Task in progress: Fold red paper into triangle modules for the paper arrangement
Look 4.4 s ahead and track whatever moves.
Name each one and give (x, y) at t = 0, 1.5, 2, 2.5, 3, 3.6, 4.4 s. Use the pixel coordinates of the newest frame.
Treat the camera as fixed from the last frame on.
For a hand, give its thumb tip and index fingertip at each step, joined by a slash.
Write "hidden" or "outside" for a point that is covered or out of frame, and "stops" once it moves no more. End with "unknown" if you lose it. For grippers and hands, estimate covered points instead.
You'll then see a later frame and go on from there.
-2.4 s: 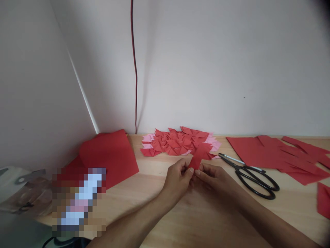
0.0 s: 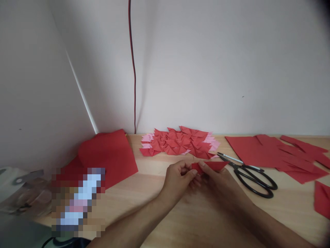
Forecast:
red paper strip being folded: (208, 167) (201, 180) (201, 176) (207, 190) (207, 189) (197, 173) (194, 167)
left hand: (200, 170)/(196, 174) (195, 170)/(194, 176) (196, 169)/(193, 174) (201, 179)/(198, 185) (206, 177)/(200, 184) (190, 161)/(190, 167) (195, 167)/(194, 166)
right hand: (200, 162)/(201, 175) (198, 170)/(202, 178) (200, 167)/(204, 175) (200, 167)/(204, 177) (201, 165)/(203, 173) (202, 173)/(193, 170) (202, 177)/(194, 175)

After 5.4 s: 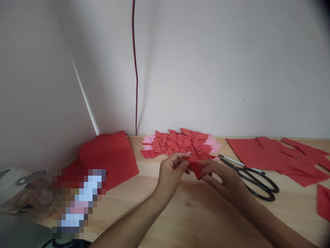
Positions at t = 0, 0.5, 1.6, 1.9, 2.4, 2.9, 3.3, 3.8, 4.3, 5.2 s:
red paper strip being folded: (196, 167) (195, 167) (193, 170) (189, 166) (189, 169) (195, 162) stops
left hand: (190, 161)/(190, 158) (192, 164)/(191, 160) (196, 167)/(195, 166) (190, 162)/(189, 163) (193, 165)/(191, 165) (192, 164)/(186, 160) (198, 172)/(194, 169) (196, 169)/(192, 170) (195, 170)/(189, 171) (196, 168)/(194, 173)
right hand: (202, 175)/(204, 180) (200, 170)/(203, 170) (200, 168)/(200, 175) (197, 174)/(195, 176) (196, 173)/(199, 182) (198, 167)/(202, 178) (196, 166)/(201, 177) (197, 167)/(197, 176) stops

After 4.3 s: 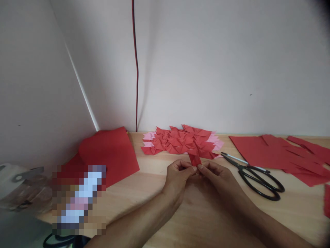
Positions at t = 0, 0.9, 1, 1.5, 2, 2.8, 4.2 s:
red paper strip being folded: (195, 158) (195, 160) (194, 160) (195, 163) (202, 164) (197, 164) (202, 168)
left hand: (197, 168)/(191, 169) (199, 166)/(196, 171) (198, 168)/(194, 172) (198, 172)/(195, 178) (200, 176)/(201, 183) (205, 170)/(203, 179) (201, 172)/(197, 181)

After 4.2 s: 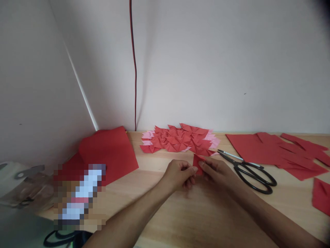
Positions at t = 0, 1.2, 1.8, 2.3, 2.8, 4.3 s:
red paper strip being folded: (199, 164) (202, 168) (198, 165) (196, 163) (196, 164) (192, 162)
left hand: (197, 168)/(194, 176) (196, 173)/(197, 180) (202, 172)/(199, 180) (199, 168)/(199, 178) (199, 170)/(194, 172) (194, 161)/(192, 162)

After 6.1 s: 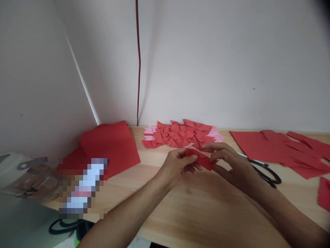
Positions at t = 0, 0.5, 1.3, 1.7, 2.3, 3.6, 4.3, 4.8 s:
left hand: (200, 156)/(199, 156) (202, 160)/(202, 155) (202, 158)/(200, 153) (204, 160)/(203, 155) stops
right hand: (211, 162)/(211, 164) (210, 166)/(208, 165) (205, 157)/(206, 156) (208, 163)/(207, 161) (204, 158)/(205, 157) (203, 158)/(203, 158) (202, 156)/(205, 165) (200, 159)/(204, 164)

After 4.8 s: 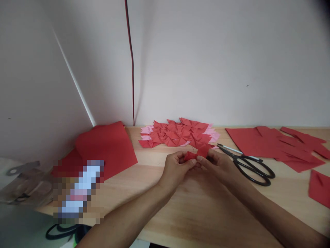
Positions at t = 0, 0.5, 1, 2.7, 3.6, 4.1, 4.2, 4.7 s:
left hand: (200, 160)/(198, 158) (203, 165)/(200, 164) (201, 163)/(198, 160) (202, 165)/(200, 165) (200, 158)/(199, 162) (199, 158)/(200, 161) (200, 159)/(200, 162) (195, 162)/(198, 163)
right hand: (196, 157)/(200, 162) (198, 159)/(203, 170) (197, 155)/(201, 166) unknown

